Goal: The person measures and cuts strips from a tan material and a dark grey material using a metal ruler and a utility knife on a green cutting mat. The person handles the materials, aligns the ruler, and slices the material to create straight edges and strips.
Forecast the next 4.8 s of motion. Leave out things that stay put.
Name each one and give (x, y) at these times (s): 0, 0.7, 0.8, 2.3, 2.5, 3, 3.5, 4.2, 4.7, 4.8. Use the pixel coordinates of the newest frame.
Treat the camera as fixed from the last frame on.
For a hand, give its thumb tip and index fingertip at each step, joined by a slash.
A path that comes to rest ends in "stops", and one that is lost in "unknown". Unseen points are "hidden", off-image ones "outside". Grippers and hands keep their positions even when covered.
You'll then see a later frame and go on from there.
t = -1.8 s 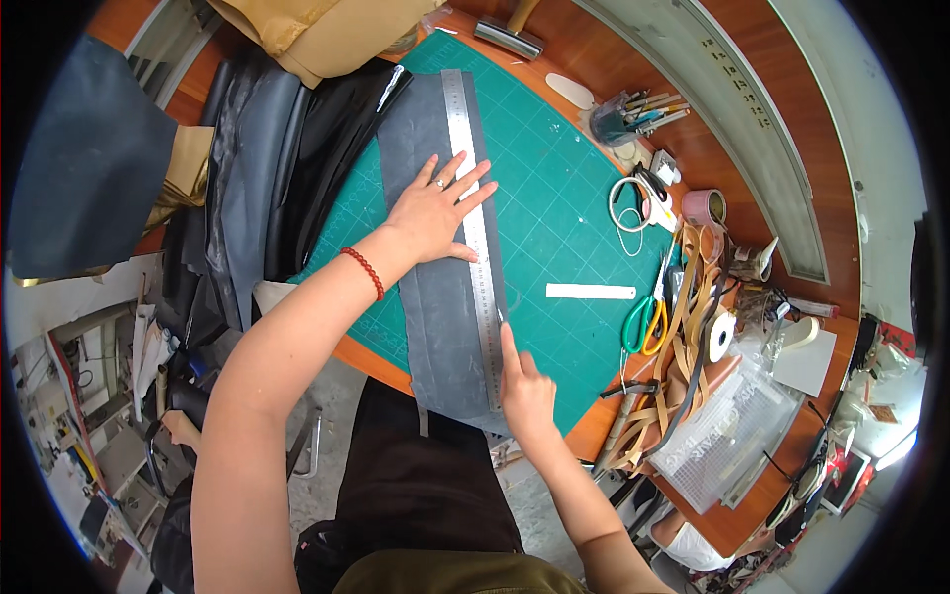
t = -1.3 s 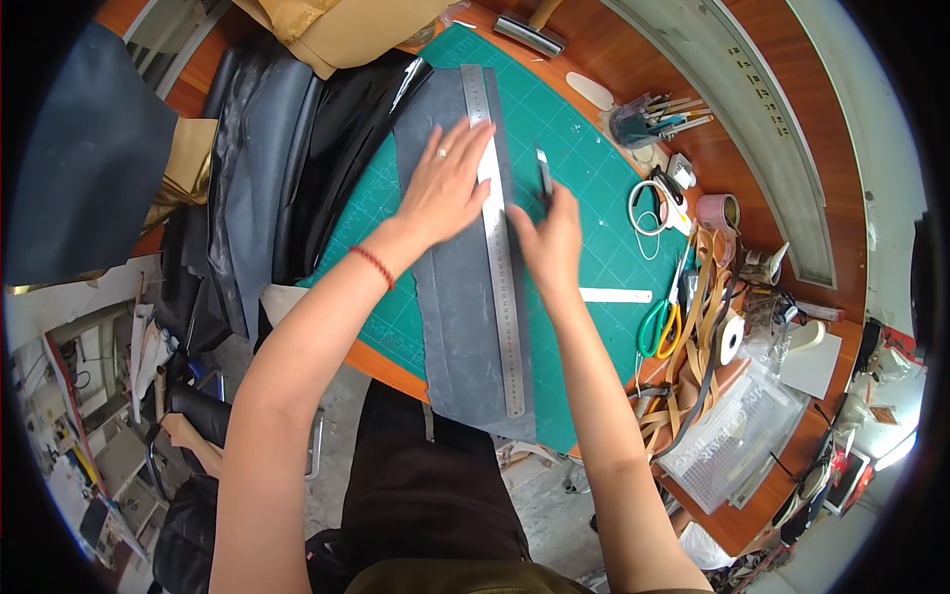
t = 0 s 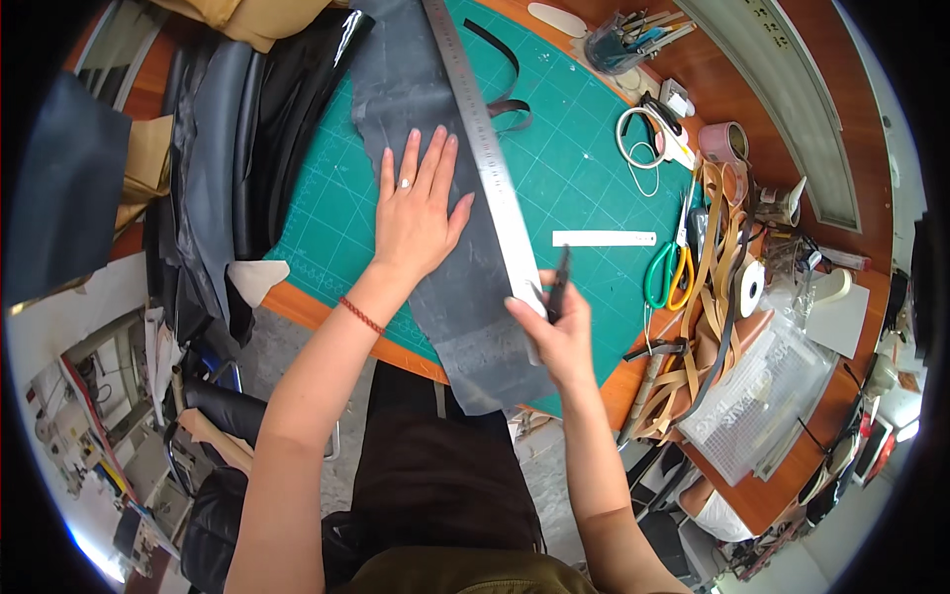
long steel ruler: (494, 186) (483, 278) (478, 282) (508, 287) (508, 288) (510, 281) (507, 269) (512, 282) (506, 295) (503, 296)
short steel ruler: (604, 238) (604, 238) (604, 238) (604, 238) (589, 259) (594, 227) (530, 129) (545, 137) (583, 318) (577, 318)
black utility knife: (560, 285) (579, 462) (574, 459) (626, 290) (626, 235) (614, 247) (541, 126) (569, 133) (590, 309) (585, 310)
long dark grey leather sheet: (453, 238) (444, 233) (441, 232) (448, 258) stops
left hand: (464, 197)/(451, 141) (445, 189)/(428, 140) (441, 190)/(425, 141) (470, 205)/(469, 146) (474, 222)/(464, 145) (484, 246)/(466, 151) (487, 246)/(472, 155) (484, 235)/(471, 152) (468, 245)/(459, 141) (460, 240)/(457, 138)
right hand: (507, 302)/(525, 279) (556, 449)/(569, 450) (550, 448)/(562, 448) (623, 299)/(627, 282) (617, 248)/(626, 233) (602, 251)/(608, 238) (553, 135)/(543, 119) (568, 147)/(566, 131) (599, 317)/(597, 304) (593, 316)/(591, 305)

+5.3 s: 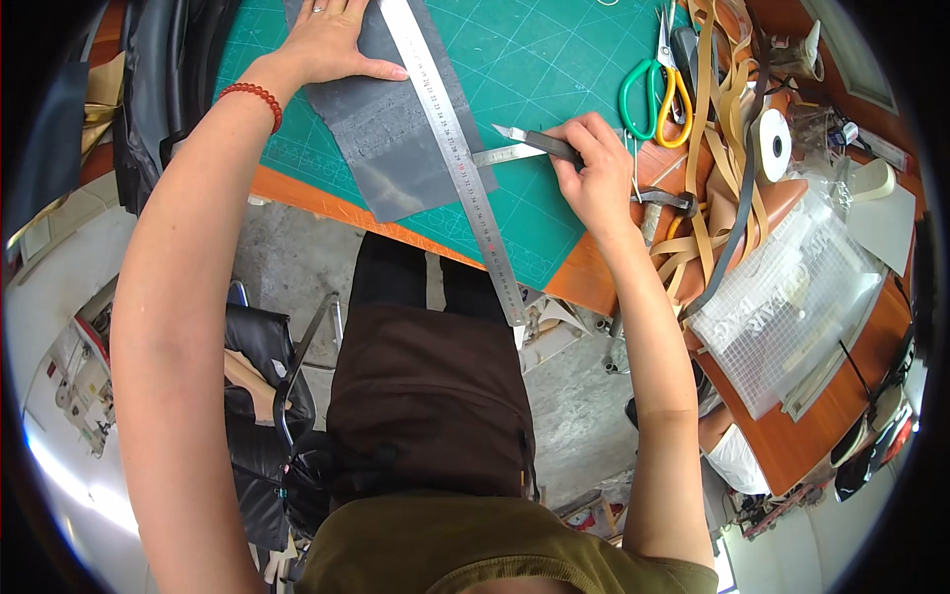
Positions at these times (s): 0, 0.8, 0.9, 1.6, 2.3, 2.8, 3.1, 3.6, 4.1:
long steel ruler: (452, 140) (455, 142) (452, 135) (453, 128) (454, 120) (463, 139) (462, 140) (461, 142) (460, 149)
short steel ruler: (530, 148) (572, 124) (579, 110) (605, 103) stops
black utility knife: (546, 144) (601, 111) (615, 91) outside (440, 30) (470, 104) (477, 131) (488, 168) (541, 266)
right hand: (560, 152)/(553, 140) (585, 115)/(582, 102) (593, 95)/(590, 84) (432, 1)/outside (462, 73)/(446, 29) (489, 156)/(478, 100) (497, 187)/(486, 134) (506, 213)/(495, 161) (549, 289)/(555, 252)

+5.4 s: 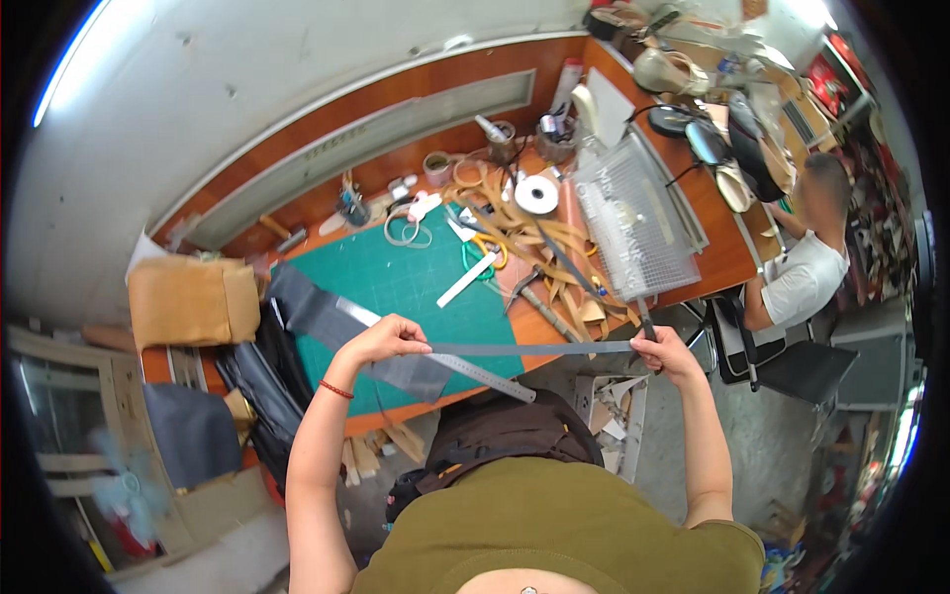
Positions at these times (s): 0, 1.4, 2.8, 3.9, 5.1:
long steel ruler: (435, 355) (449, 357) (443, 311) (412, 320) (440, 330)
black utility knife: (647, 325) (514, 376) (550, 360) (496, 319) (529, 328)
long dark grey leather sheet: (344, 330) (353, 340) (144, 259) (190, 317) (190, 317)
wide dark grey leather sheet: (193, 434) (193, 434) (193, 434) (201, 432) (105, 343)
narrow dark grey leather strip: (531, 349) (533, 222) stops
left hand: (428, 346)/(420, 348) (433, 403)/(427, 378) (32, 268)/(40, 266) (211, 479)/(203, 446) (92, 405)/(79, 388)
right hand: (631, 339)/(639, 343) (512, 394)/(515, 386) (555, 374)/(559, 358) (505, 328)/(493, 304) (522, 336)/(519, 318)

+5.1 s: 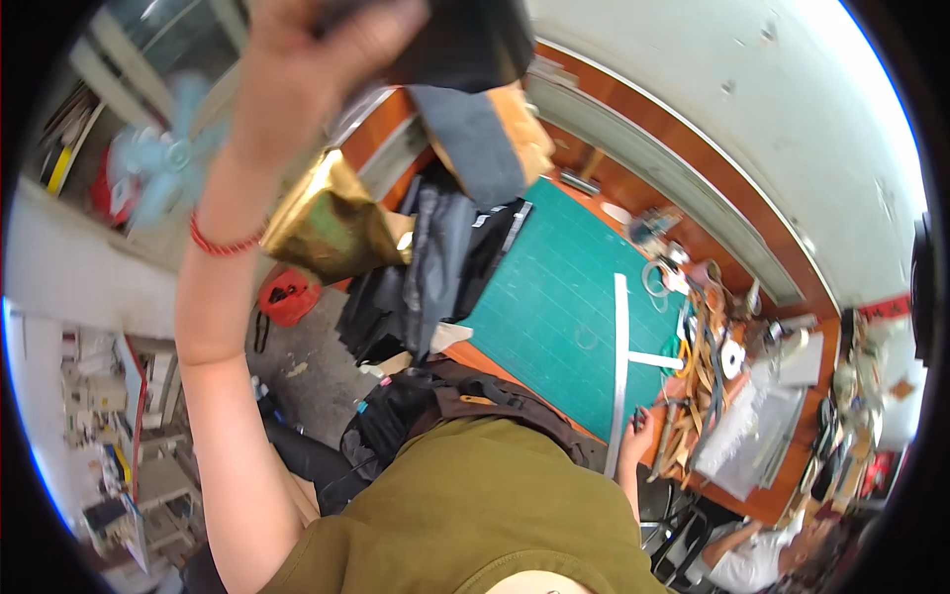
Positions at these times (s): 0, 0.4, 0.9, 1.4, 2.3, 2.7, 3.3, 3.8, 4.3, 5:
long steel ruler: (622, 374) (622, 374) (616, 373) (660, 392) (649, 398) (647, 400) (645, 403) (644, 397) (642, 403) (651, 387)
black utility knife: (638, 420) (627, 453) (609, 443) (664, 454) (653, 459) (649, 458) (646, 456) (633, 450) stops
wide dark grey leather sheet: (453, 42) (537, 294) (535, 322) (537, 324) (565, 329) (541, 319) (541, 319) (612, 391) (617, 376) (549, 340)
left hand: (354, 56)/(386, 13) (507, 360)/(547, 347) (528, 392)/(533, 360) (583, 422)/(593, 391) (580, 435)/(599, 407) (545, 401)/(541, 375) (535, 399)/(540, 375) (603, 338)/(613, 342) (578, 287)/(604, 293) (559, 348)/(554, 308)
right hand: (629, 420)/(640, 408) (622, 451)/(629, 444) (598, 446)/(605, 450) (649, 452)/(645, 461) (641, 454)/(636, 461) (638, 454)/(632, 460) (634, 452)/(627, 458) (622, 449)/(617, 455) (619, 450)/(614, 454) (624, 449)/(622, 457)

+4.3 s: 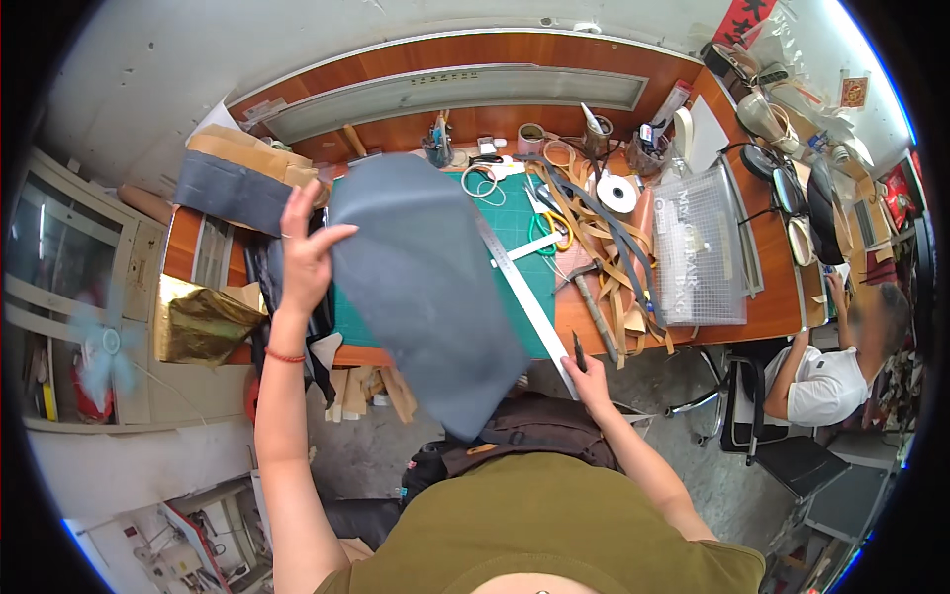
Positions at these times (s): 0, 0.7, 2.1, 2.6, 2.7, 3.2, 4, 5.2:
long steel ruler: (527, 300) (518, 280) (449, 255) (444, 254) (443, 254) (449, 260) stops
black utility knife: (579, 353) (582, 357) (527, 346) (526, 340) (532, 337) (520, 331) (528, 339) (546, 352)
left hand: (330, 241)/(349, 231) (442, 300)/(416, 269) (412, 235)/(398, 212) (410, 234)/(394, 210) (409, 234)/(392, 210) (412, 234)/(401, 213) stops
right hand: (564, 359)/(565, 366) (566, 356)/(573, 365) (520, 354)/(532, 338) (522, 345)/(522, 335) (522, 342)/(524, 335) (523, 348)/(526, 325) (529, 347)/(524, 325) (538, 353)/(545, 343)

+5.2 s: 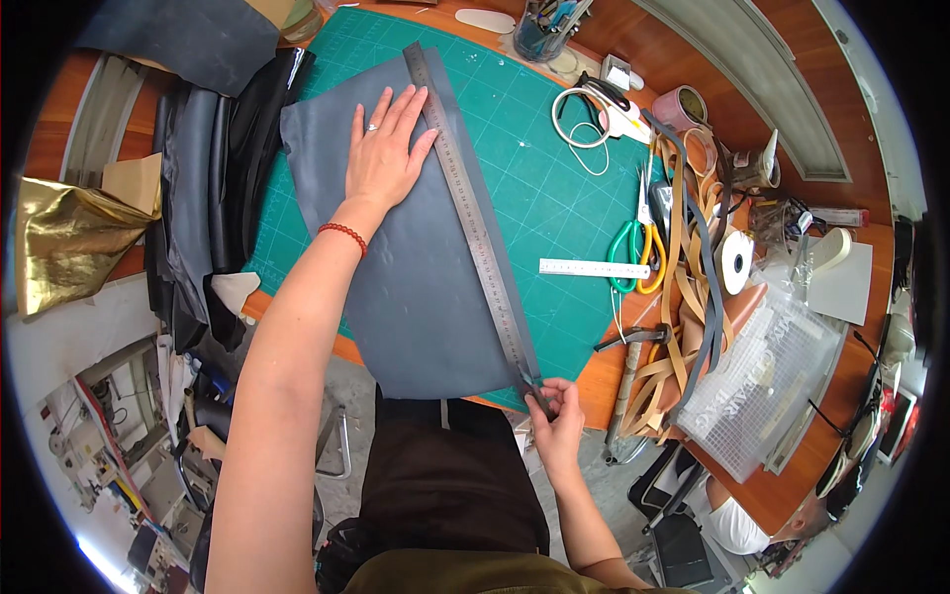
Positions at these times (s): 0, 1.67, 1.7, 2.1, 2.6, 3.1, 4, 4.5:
long steel ruler: (475, 226) (436, 231) (436, 229) (431, 224) (431, 227) hidden hidden (430, 223)
short steel ruler: (594, 269) (476, 92) (475, 90) (459, 92) stops
black utility knife: (540, 399) (486, 83) (483, 81) (465, 86) stops
left hand: (430, 133)/(424, 92) (421, 193)/(401, 129) stops
right hand: (529, 395)/(544, 386) (492, 102)/(491, 90) (487, 96)/(486, 83) (473, 94)/(466, 82) stops

